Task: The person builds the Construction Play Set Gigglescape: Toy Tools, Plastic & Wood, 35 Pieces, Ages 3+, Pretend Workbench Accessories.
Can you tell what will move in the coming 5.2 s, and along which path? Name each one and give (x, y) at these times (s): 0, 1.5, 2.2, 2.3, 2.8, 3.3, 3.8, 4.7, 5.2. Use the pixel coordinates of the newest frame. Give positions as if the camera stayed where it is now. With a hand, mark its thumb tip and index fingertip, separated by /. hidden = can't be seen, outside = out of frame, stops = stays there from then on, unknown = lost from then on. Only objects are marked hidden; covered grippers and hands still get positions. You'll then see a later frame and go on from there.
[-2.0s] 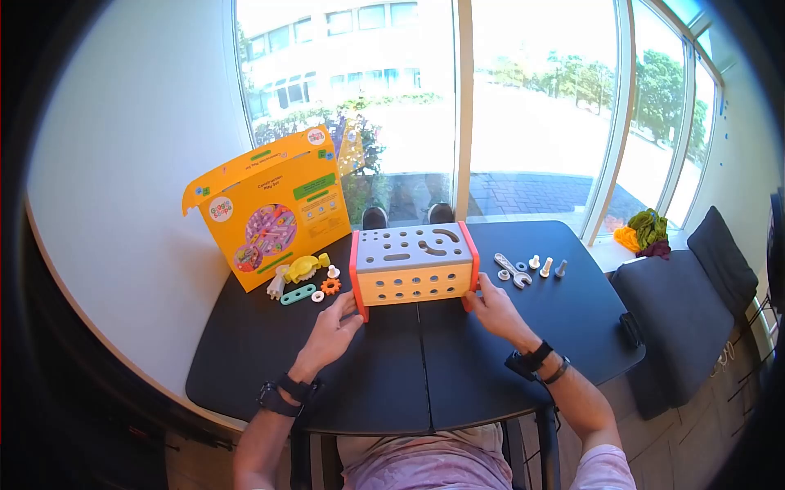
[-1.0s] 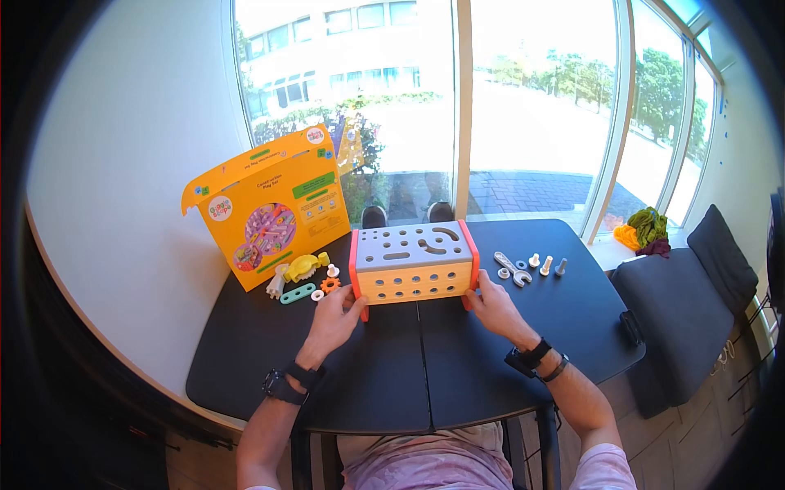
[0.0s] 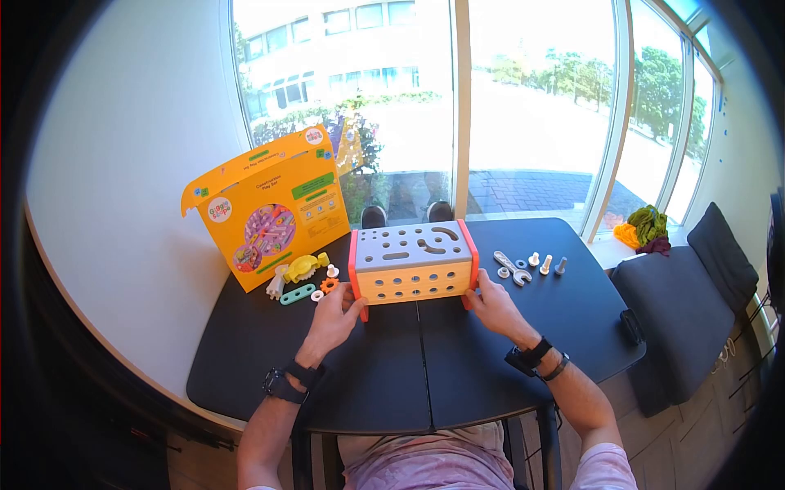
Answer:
wooden toy toolbox with red ends: (413, 263) (414, 263) (414, 263) (414, 263) (414, 263) (414, 264) (414, 263) (441, 262) (445, 265)
left hand: (364, 301)/(358, 291) (365, 300)/(360, 292) (365, 300)/(359, 292) (365, 300)/(360, 292) (365, 300)/(360, 292) (365, 300)/(360, 291) (366, 300)/(359, 292) (379, 263)/(386, 259) (379, 269)/(391, 284)
right hand: (468, 289)/(473, 281) (470, 289)/(473, 284) (470, 290)/(474, 283) (470, 291)/(474, 283) (470, 292)/(474, 283) (471, 291)/(474, 282) (471, 291)/(475, 283) (501, 238)/(499, 252) (495, 244)/(495, 260)

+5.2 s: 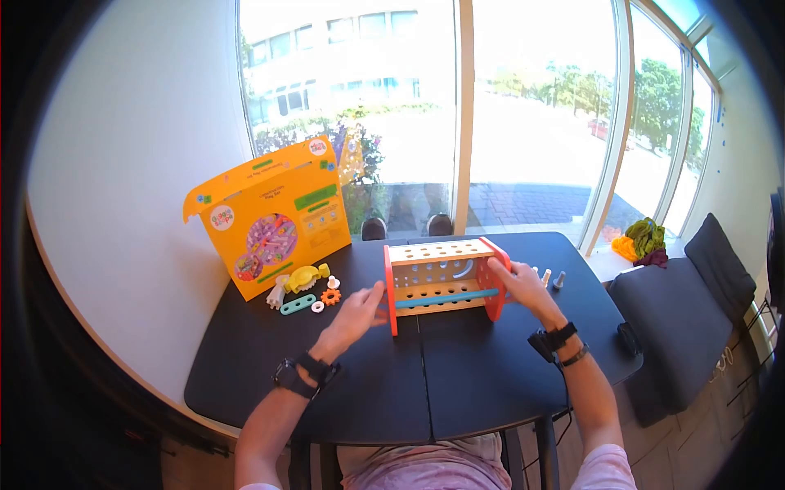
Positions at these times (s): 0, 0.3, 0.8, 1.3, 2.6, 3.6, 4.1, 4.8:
wooden toy toolbox with red ends: (445, 279) (457, 280) (470, 281) stops
white toy wrench: hidden hidden hidden hidden hidden (535, 308) (557, 335) (444, 360)
white plastic nut: (318, 306) (318, 306) (318, 306) (318, 306) (320, 306) (329, 331) (348, 342) (410, 350)
left hand: (380, 282)/(391, 297) (403, 314)/(408, 318) (414, 316)/(418, 315) (384, 319)/(383, 305) (325, 317)/(322, 305) (332, 334)/(325, 327) (347, 340)/(346, 337) (398, 351)/(400, 344)
right hand: (495, 260)/(494, 275) (509, 279)/(512, 286) (518, 283)/(525, 290) (563, 259)/(558, 255) (542, 324)/(531, 318) (540, 309)/(528, 305) (565, 334)/(559, 328) (459, 372)/(447, 352)

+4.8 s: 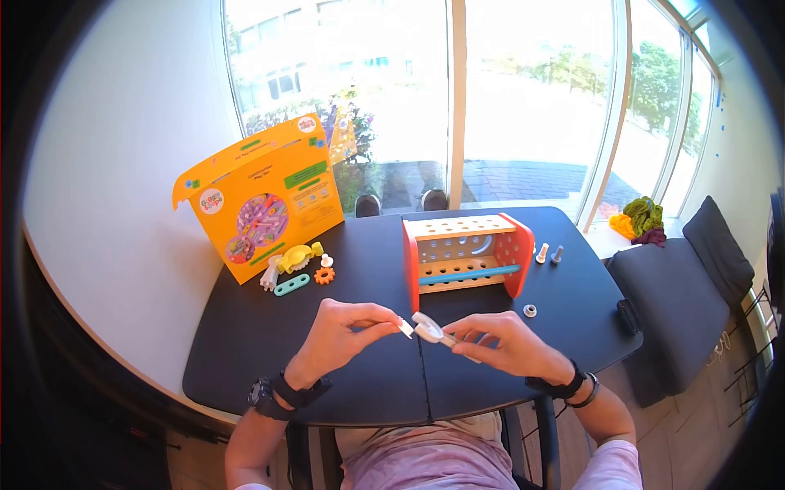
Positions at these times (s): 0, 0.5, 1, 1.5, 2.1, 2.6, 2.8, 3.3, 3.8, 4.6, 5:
white toy wrench: (442, 337) (435, 341) (440, 353) (440, 348) (436, 280) (430, 271) stops
white plastic nut: (405, 327) (406, 325) (414, 333) (421, 320) (423, 256) (423, 257) hidden hidden hidden hidden hidden
short white plastic bolt: (326, 260) (326, 260) (326, 260) (326, 260) (326, 260) (326, 260) (326, 259) (348, 252) (397, 265) (402, 266) (403, 265)
left hand: (393, 328)/(395, 321) (397, 333)/(402, 325) (407, 340)/(406, 330) (411, 319)/(408, 296) (316, 255)/(312, 247) (320, 262)/(314, 253) (327, 259)/(324, 248) (355, 253)/(350, 254) (397, 268)/(395, 265) (398, 264)/(402, 262) (398, 268)/(401, 259)
right hand: (457, 350)/(445, 329) (448, 355)/(436, 336) (451, 363)/(435, 353) (453, 346)/(434, 345) (439, 280)/(431, 278) (424, 258)/(423, 268) (424, 256)/(426, 267) (424, 256)/(431, 268) (421, 257)/(427, 268) stops

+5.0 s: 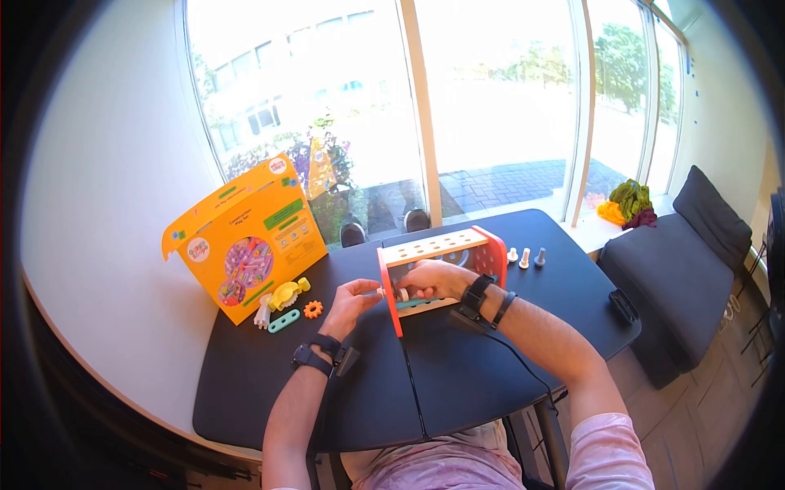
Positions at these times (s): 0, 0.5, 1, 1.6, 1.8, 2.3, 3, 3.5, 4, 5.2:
white toy wrench: (404, 294) (404, 293) (403, 293) (403, 293) (403, 294) (404, 293) (403, 294) (403, 292) (403, 290) (490, 230)
left hand: (379, 295)/(381, 286) (382, 292)/(375, 275) (382, 293)/(384, 288) (382, 291)/(379, 280) (385, 293)/(381, 282) (381, 289)/(376, 280) (384, 290)/(385, 291) (384, 291)/(384, 292) (385, 290)/(383, 292) (373, 275)/(378, 276)
right hand: (395, 285)/(405, 293) (396, 286)/(405, 293) (396, 283)/(403, 293) (395, 283)/(404, 293) (395, 283)/(404, 293) (396, 283)/(404, 293) (395, 283)/(404, 294) (395, 283)/(403, 293) (393, 281)/(402, 292) (491, 239)/(482, 231)

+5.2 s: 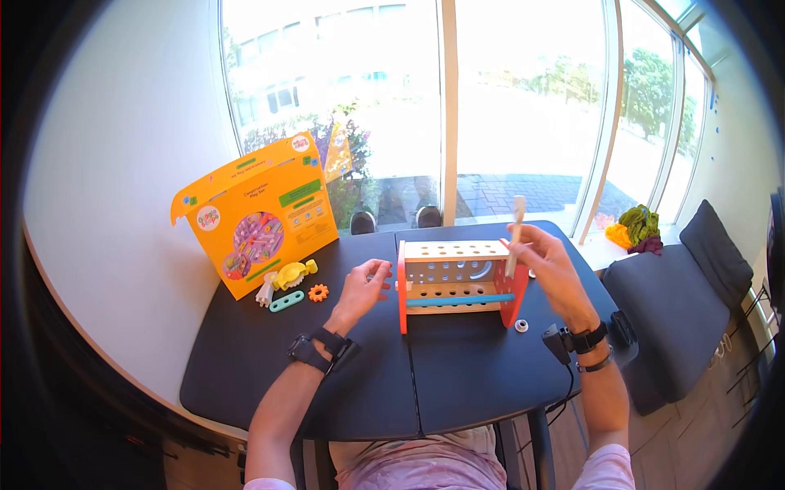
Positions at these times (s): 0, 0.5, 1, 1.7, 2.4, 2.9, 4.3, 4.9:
wooden toy toolbox with red ends: (460, 281) (442, 280) (418, 278) stops
white toy wrench: (515, 235) (502, 245) (474, 238) (415, 330) (395, 320) (393, 320) (404, 326) (416, 334)
gray plastic nut: hidden hidden hidden (514, 267) (514, 267) (514, 267) (510, 319) (451, 326)
left hand: (388, 265)/(392, 268) (373, 270)/(385, 274) (343, 267)/(347, 263) (396, 339)/(418, 346) (383, 334)/(402, 335) (382, 335)/(399, 335) (392, 345)/(403, 340) (392, 347)/(396, 327)
right hand: (516, 243)/(507, 235) (502, 244)/(497, 251) (473, 246)/(471, 243) (422, 338)/(406, 326) (508, 332)/(517, 311) (515, 318)/(515, 311) (512, 325)/(509, 314) (462, 331)/(446, 313)

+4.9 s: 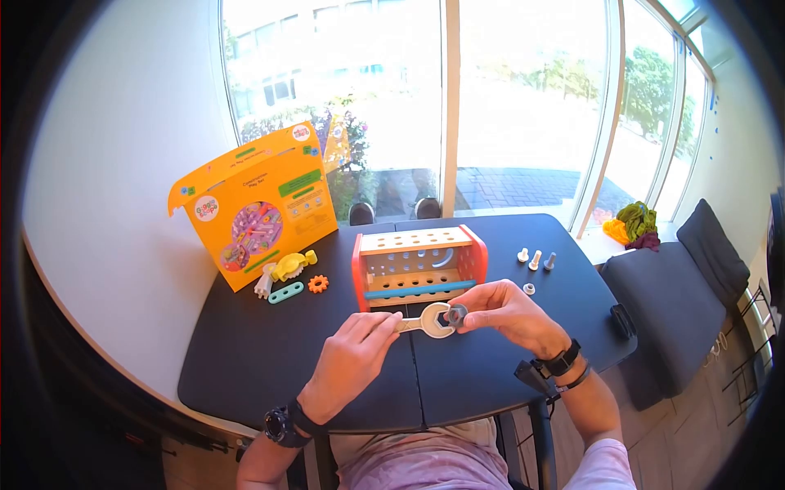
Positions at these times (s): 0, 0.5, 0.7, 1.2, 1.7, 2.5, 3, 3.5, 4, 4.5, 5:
white toy wrench: (420, 323) (419, 321) (424, 324) (441, 346) (444, 345) (428, 324) (434, 294) (440, 275) (439, 268) stops
gray plastic nut: (455, 315) (456, 315) (451, 322) (455, 320) (447, 307) (424, 292) (430, 269) (435, 254) (436, 252) hidden hidden
gray plastic bolt: (549, 261) (549, 261) (549, 261) (549, 261) (549, 261) (548, 260) (547, 260) (549, 263) (517, 190) (441, 193) (432, 215)
left hand: (395, 338)/(399, 317) (393, 336)/(401, 314) (396, 337)/(405, 315) (426, 365)/(443, 354) (432, 358)/(457, 354) (419, 336)/(438, 327) (426, 302)/(444, 299) (433, 279)/(449, 280) (431, 267)/(447, 270) (428, 261)/(444, 262) (429, 260)/(444, 258)
right hand: (466, 320)/(449, 302) (468, 315)/(448, 302) (463, 321)/(445, 313) (458, 305)/(465, 312) (441, 302)/(449, 301) (534, 229)/(538, 228) (546, 259)/(554, 251) (551, 259)/(556, 258) (516, 199)/(518, 193) (445, 201)/(442, 194) (435, 214)/(435, 207)

